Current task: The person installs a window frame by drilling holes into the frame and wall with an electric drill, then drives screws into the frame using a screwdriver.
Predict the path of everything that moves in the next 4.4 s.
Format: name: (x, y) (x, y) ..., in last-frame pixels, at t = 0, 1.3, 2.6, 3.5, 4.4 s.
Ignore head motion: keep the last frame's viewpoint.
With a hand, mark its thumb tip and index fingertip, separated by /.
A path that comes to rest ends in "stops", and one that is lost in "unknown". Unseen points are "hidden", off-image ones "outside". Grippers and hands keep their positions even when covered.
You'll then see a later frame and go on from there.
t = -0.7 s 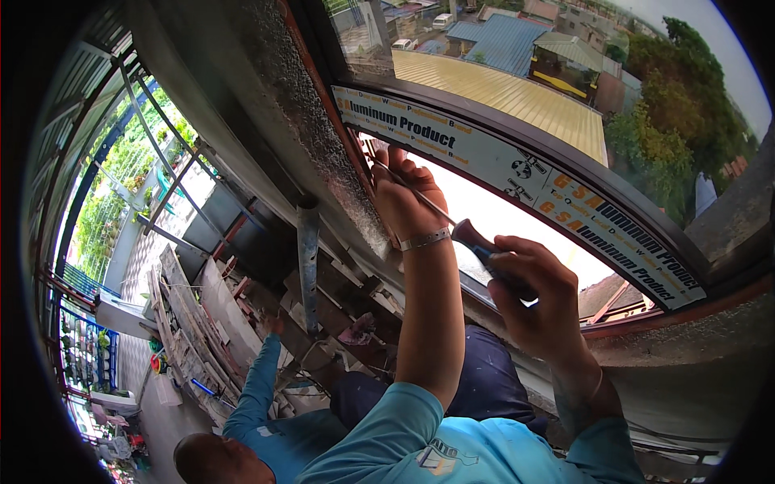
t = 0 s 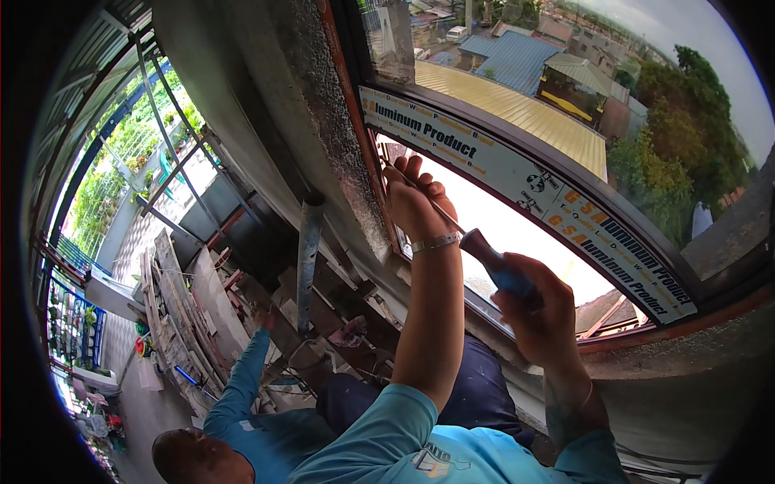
screwdriver with black and blue handle: (472, 241) (478, 238) (548, 314) (502, 219) (465, 229)
left hand: (386, 163)/(399, 164) (394, 164)/(407, 165) (430, 183)/(436, 186) (381, 243)/(394, 242) (410, 160)/(414, 154)
right hand: (504, 296)/(501, 275) (509, 287)/(514, 252) (580, 355)/(623, 317) (564, 217)/(575, 216) (493, 259)/(498, 241)

